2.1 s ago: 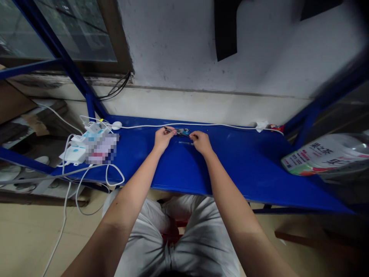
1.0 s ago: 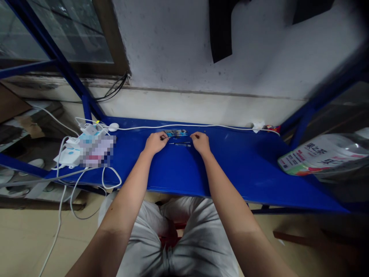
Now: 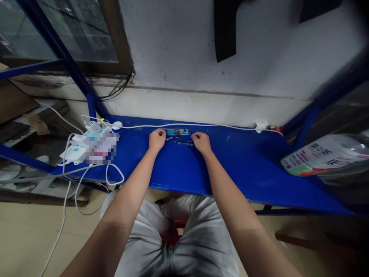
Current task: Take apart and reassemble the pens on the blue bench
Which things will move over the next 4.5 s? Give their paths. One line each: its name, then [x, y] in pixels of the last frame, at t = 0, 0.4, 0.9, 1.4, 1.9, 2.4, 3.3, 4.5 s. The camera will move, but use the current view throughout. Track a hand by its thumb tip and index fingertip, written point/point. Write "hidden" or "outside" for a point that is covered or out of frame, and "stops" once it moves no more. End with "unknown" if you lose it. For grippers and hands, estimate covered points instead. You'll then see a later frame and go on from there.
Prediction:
thin pen refill: [172, 140] [172, 140] [179, 135] [181, 136] [181, 136] [181, 135] hidden hidden
left hand: [164, 133]/[167, 134] [166, 133]/[169, 133] [179, 137]/[182, 138] [176, 137]/[180, 138] [176, 137]/[180, 138] [173, 134]/[177, 135] [169, 134]/[173, 135] [174, 136]/[177, 136]
right hand: [194, 136]/[190, 137] [192, 136]/[189, 136] [183, 136]/[180, 137] [187, 136]/[185, 139] [186, 136]/[183, 139] [187, 136]/[183, 136] [188, 138]/[185, 139] [183, 142]/[182, 142]

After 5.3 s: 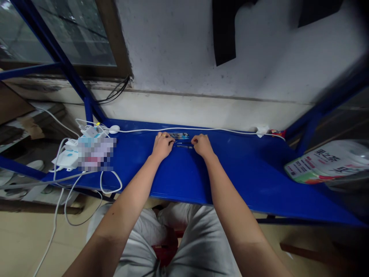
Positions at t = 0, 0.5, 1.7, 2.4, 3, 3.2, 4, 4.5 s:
clear pen with black grip: [184, 146] [184, 146] [184, 146] [184, 146] [184, 146] [183, 145] [179, 142] [177, 139]
thin pen refill: hidden hidden hidden [173, 137] [174, 138] [162, 135] [168, 137] hidden
left hand: [173, 142]/[176, 142] [175, 141]/[176, 142] [167, 143]/[168, 142] [168, 130]/[164, 134] [170, 129]/[165, 134] [161, 128]/[157, 132] [166, 131]/[161, 134] [173, 131]/[173, 132]
right hand: [196, 142]/[191, 143] [197, 143]/[192, 143] [193, 142]/[188, 143] [190, 141]/[186, 142] [183, 140]/[181, 141] [182, 144]/[182, 141] [180, 144]/[180, 146] [178, 141]/[177, 144]

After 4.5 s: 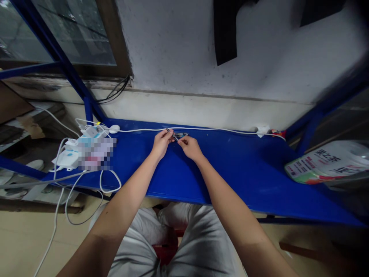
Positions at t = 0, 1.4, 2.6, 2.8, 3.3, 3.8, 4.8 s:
left hand: [173, 131]/[173, 132] [176, 132]/[173, 130] [176, 132]/[174, 129] [177, 133]/[175, 130] [175, 131]/[174, 128] [175, 133]/[172, 132] [159, 125]/[172, 130]
right hand: [179, 141]/[177, 144] [178, 141]/[176, 144] [178, 139]/[177, 142] [178, 140]/[177, 144] [178, 139]/[178, 141] [177, 140]/[177, 144] [195, 130]/[192, 130]

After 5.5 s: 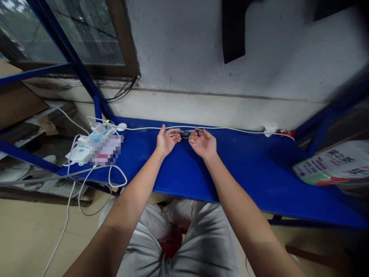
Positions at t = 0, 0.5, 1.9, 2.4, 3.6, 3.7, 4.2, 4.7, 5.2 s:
left hand: [164, 123]/[179, 129] [165, 121]/[176, 128] [186, 139]/[185, 131] [184, 139]/[185, 131] [196, 143]/[201, 134] [210, 159]/[217, 151] [158, 126]/[152, 135] [163, 126]/[155, 135] unknown
right hand: [202, 128]/[198, 129] [199, 126]/[194, 128] [188, 142]/[192, 129] [188, 140]/[190, 132] [199, 139]/[195, 140] [196, 139]/[195, 142] [202, 135]/[204, 137] [201, 133]/[210, 138] [200, 132]/[206, 138]

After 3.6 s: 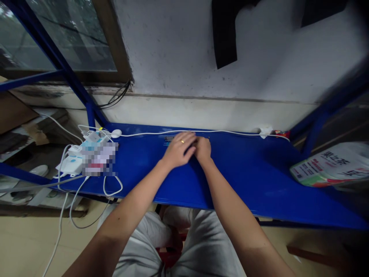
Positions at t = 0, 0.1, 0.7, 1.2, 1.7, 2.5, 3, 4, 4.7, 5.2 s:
light blue pen: [168, 144] [168, 144] [168, 144] [168, 144] [168, 144] [177, 147] [168, 149] [165, 149] [166, 154] [164, 153]
left hand: [192, 149]/[197, 139] [207, 166]/[213, 157] [153, 132]/[148, 141] [158, 132]/[150, 142] unknown
right hand: [195, 143]/[192, 145] [193, 144]/[191, 147] [198, 140]/[201, 142] [197, 138]/[206, 143] [196, 137]/[202, 143] [190, 144]/[190, 145] [180, 147]/[180, 151] [181, 146]/[181, 148] stops

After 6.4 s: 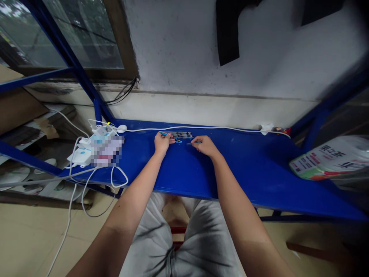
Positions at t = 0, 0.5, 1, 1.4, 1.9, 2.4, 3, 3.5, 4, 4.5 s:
light blue pen: [166, 135] [166, 135] [170, 137] [171, 137] [170, 136] [169, 136] [168, 132] [173, 134] [177, 139] [176, 138]
clear pen barrel: [194, 142] [192, 143] [192, 142] [192, 142] [192, 142] [186, 150] stops
left hand: [173, 131]/[168, 134] [172, 132]/[169, 134] [175, 134]/[173, 135] [175, 134]/[173, 135] [174, 134]/[173, 135] [176, 132]/[173, 135] [175, 128]/[172, 131] [177, 135]/[178, 135] [181, 140]/[182, 138] [177, 138]/[178, 134]

